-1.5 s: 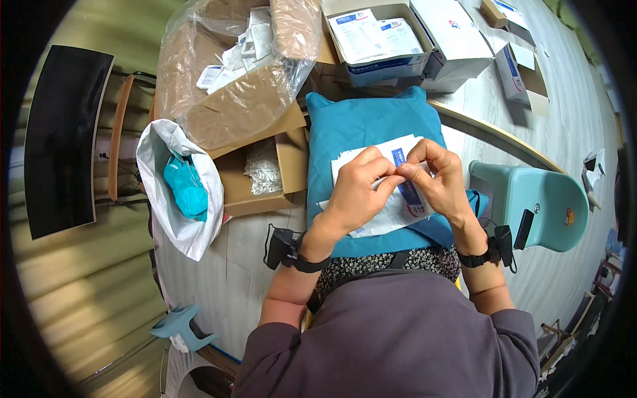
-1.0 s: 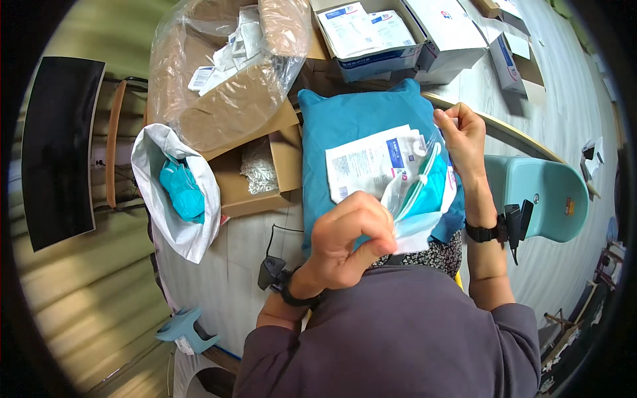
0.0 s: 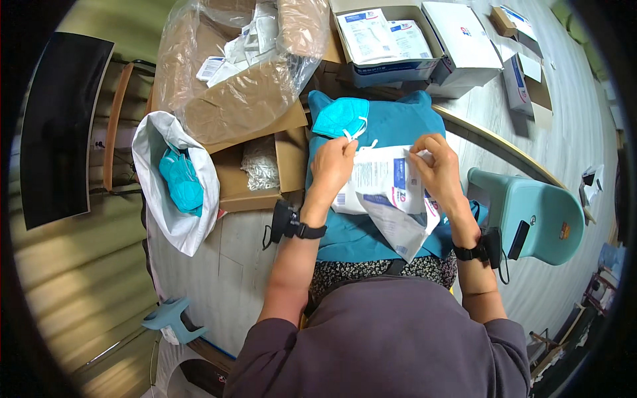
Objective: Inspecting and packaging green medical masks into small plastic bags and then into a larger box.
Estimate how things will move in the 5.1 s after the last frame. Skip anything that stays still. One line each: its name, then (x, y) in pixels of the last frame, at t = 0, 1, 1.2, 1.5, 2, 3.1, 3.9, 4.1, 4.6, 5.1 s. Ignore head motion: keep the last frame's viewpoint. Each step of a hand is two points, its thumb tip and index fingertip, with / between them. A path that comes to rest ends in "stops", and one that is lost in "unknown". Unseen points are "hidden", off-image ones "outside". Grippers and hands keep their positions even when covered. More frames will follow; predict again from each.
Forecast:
white printed mask wrapper: (400, 227) (386, 243) (441, 219) (433, 249) (428, 252) (419, 220) (402, 234) (454, 216) (465, 251) (441, 261)
white printed mask wrapper: (383, 177) (381, 167) (409, 192) (362, 241) (348, 259) (378, 195) (384, 227) (387, 239) (393, 280) (368, 264)
white printed mask wrapper: hidden hidden (377, 170) (377, 170) (375, 175) (384, 160) (400, 182) (415, 186) (384, 232) (387, 187)
teal folded mask: (340, 117) (333, 165) (355, 197) hidden hidden (334, 181) (368, 203) (366, 208) (361, 220) (355, 218)
teal folded mask: hidden hidden hidden (385, 210) (374, 232) hidden hidden hidden hidden hidden
teal folded mask: hidden hidden hidden hidden hidden hidden hidden hidden (415, 198) (390, 172)
left hand: (359, 145)/(346, 156) (398, 196)/(388, 189) (393, 229)/(388, 216) (354, 189)/(358, 185) (353, 231)/(360, 224) (341, 141)/(332, 145) (412, 166)/(403, 161) (420, 208)/(420, 207) (364, 164)/(358, 168) (359, 167)/(350, 154)
right hand: (412, 162)/(416, 151) (401, 154)/(406, 159) (432, 133)/(434, 140) (431, 156)/(434, 161) (405, 183)/(419, 176) (427, 164)/(436, 135) (417, 152)/(425, 158) (441, 130)/(446, 141) (454, 183)/(452, 166) (414, 211)/(413, 191)

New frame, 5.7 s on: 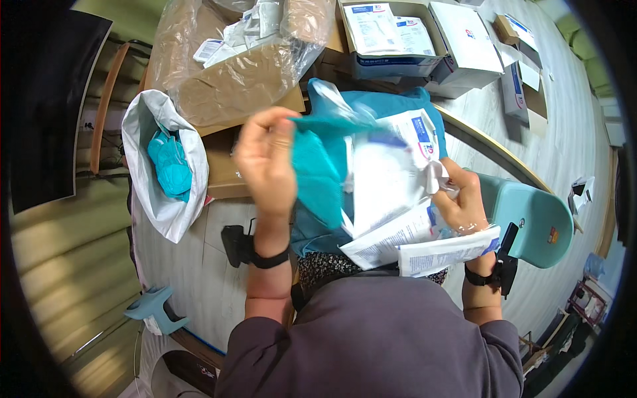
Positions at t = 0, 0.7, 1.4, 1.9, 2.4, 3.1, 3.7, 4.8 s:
white printed mask wrapper: (448, 253) (434, 251) (418, 221) (452, 208) (452, 234) (474, 254) (482, 249) (487, 223)
white printed mask wrapper: (388, 239) (406, 231) hidden hidden hidden (444, 251) (441, 243) (447, 223)
white printed mask wrapper: (383, 184) (378, 205) (404, 189) hidden hidden (416, 212) (418, 191) (427, 192)
white printed mask wrapper: (410, 134) (413, 134) (423, 151) (426, 194) (411, 205) hidden hidden hidden
white printed mask wrapper: hidden hidden hidden hidden (395, 151) (395, 151) (427, 144) (414, 145)
teal folded mask: (318, 184) (367, 150) (377, 173) (380, 250) (355, 231) (340, 166) (380, 170) (377, 205)
teal folded mask: (333, 127) (332, 97) (362, 115) (401, 140) hidden hidden hidden hidden
teal folded mask: hidden hidden hidden (436, 178) (412, 196) (307, 106) hidden hidden
left hand: (288, 118)/(293, 119) (397, 115)/(390, 108) (423, 142)/(416, 134) (409, 219)/(402, 218) (396, 191)/(402, 170) (371, 134)/(371, 121) (417, 135)/(414, 127) (402, 158)/(411, 149)
right hand: (437, 188)/(432, 174) (414, 176)/(413, 169) (431, 139)/(434, 138) (444, 124)/(442, 136) (445, 135)/(439, 146) (428, 199)/(426, 183) (443, 155)/(458, 129) (452, 109)/(454, 118)

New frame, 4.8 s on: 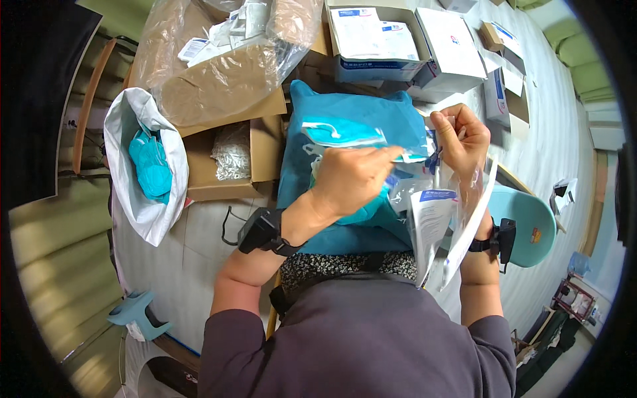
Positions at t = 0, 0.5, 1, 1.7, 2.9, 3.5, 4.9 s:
white printed mask wrapper: (470, 224) (462, 118) outside (233, 35) stops
white printed mask wrapper: (430, 224) (440, 25) hidden hidden hidden hidden hidden
teal folded mask: (360, 207) (296, 210) (357, 212) (339, 194) (375, 189) stops
teal folded mask: (343, 133) (298, 104) (380, 156) (353, 111) (472, 114) (465, 106) (428, 176)
white elastic mask straps: hidden hidden hidden hidden (425, 139) (422, 126) (413, 200)
left hand: (385, 160)/(394, 151) (276, 125)/(285, 129) (368, 170)/(375, 167) (336, 132)/(340, 139) (424, 151)/(410, 90) (416, 149)/(412, 120) (391, 211)/(376, 244)
right hand: (436, 113)/(438, 121) (479, 42)/(479, 49) outside outside (484, 90)/(477, 82) (485, 83)/(476, 76) (436, 165)/(474, 182)

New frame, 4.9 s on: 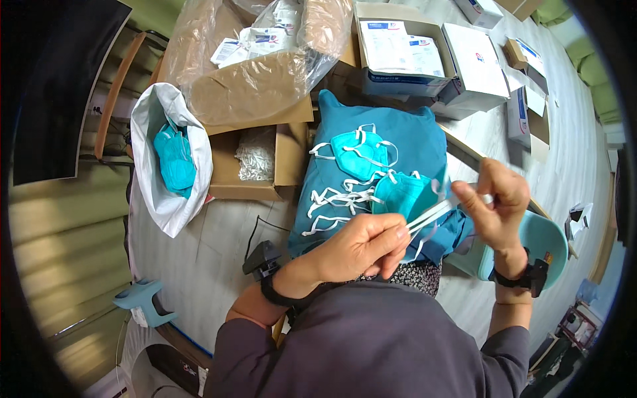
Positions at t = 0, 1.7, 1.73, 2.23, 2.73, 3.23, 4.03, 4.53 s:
teal folded mask: (359, 153) (345, 150) (347, 149) (384, 106) (392, 111) (397, 101) (458, 101) hidden
teal folded mask: (443, 194) (312, 203) (312, 203) (312, 203) hidden hidden hidden hidden
white elastic mask straps: (428, 216) (277, 176) (277, 173) (300, 149) (342, 114) (363, 126) (303, 133) (365, 159)
left hand: (405, 225)/(388, 255) (256, 193)/(270, 219) (257, 191)/(270, 218) (324, 147)/(338, 140) (371, 115)/(375, 117) (398, 149)/(392, 143) (301, 129)/(321, 151) (369, 147)/(369, 177)
right hand: (453, 184)/(488, 203) (352, 162)/(363, 143) (351, 162)/(362, 146) (416, 88)/(429, 108) (431, 77)/(441, 99) (432, 66)/(432, 87) (494, 85)/(484, 89) (391, 157)/(384, 143)

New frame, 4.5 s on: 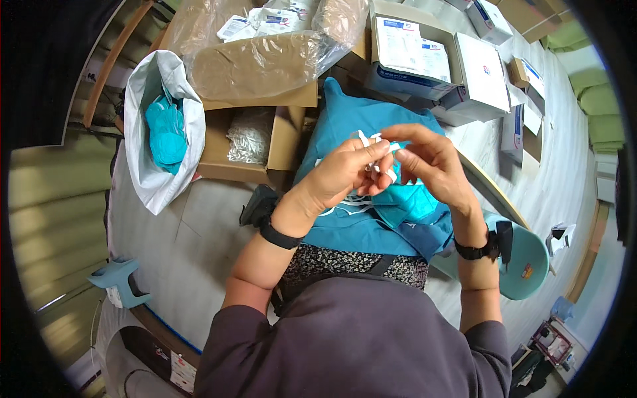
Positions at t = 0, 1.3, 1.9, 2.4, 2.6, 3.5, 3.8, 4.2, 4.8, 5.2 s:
teal folded mask: hidden (397, 154) (350, 142) (389, 150) (388, 151) (379, 157) (376, 156) (383, 153) (338, 133) (370, 154)
white elastic mask straps: (376, 149) (389, 177) (372, 167) (355, 160) (364, 158) (412, 150) (408, 147) (417, 143) (403, 158) (397, 164)
left hand: (383, 137)/(378, 168) (388, 191)/(402, 203) (365, 149)/(396, 149) (347, 142)/(371, 137) (357, 144)/(382, 141) (292, 149)/(300, 157) (291, 137)/(300, 139) (330, 138)/(327, 117) (336, 117)/(335, 109) (366, 135)/(376, 133)
right hand: (402, 151)/(396, 136) (415, 144)/(426, 144) (400, 170)/(390, 150) (375, 199)/(371, 159) (363, 207)/(365, 165) (433, 140)/(422, 149) (434, 137)/(422, 146) (450, 134)/(434, 150) (427, 184)/(421, 162) (420, 168)/(424, 144)

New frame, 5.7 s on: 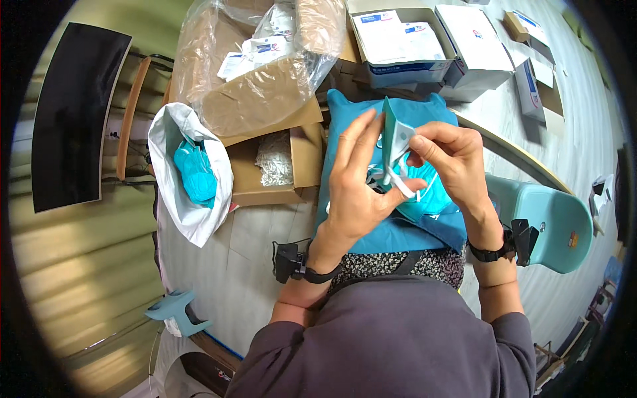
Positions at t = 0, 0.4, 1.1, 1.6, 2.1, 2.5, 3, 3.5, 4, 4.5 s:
teal folded mask: (395, 139) (401, 138) (378, 125) (383, 146) (396, 126) (396, 128) (389, 146) (382, 128) (318, 137) (192, 172)
left hand: (419, 179)/(381, 119) (398, 172)/(388, 138) (375, 155)/(382, 153) (386, 175)/(381, 162) (378, 169)/(362, 138) (385, 152)/(382, 139) (364, 137)/(361, 149) (370, 135)/(367, 144) (295, 141)/(299, 143) (226, 162)/(226, 158)
right hand: (412, 141)/(407, 143) (407, 151)/(406, 150) (419, 146)/(420, 139) (447, 128)/(444, 124) (421, 123)/(422, 145) (412, 122)/(410, 147) (450, 114)/(455, 118) (379, 172)/(392, 163) (420, 142)/(429, 145) (424, 134)/(431, 140)

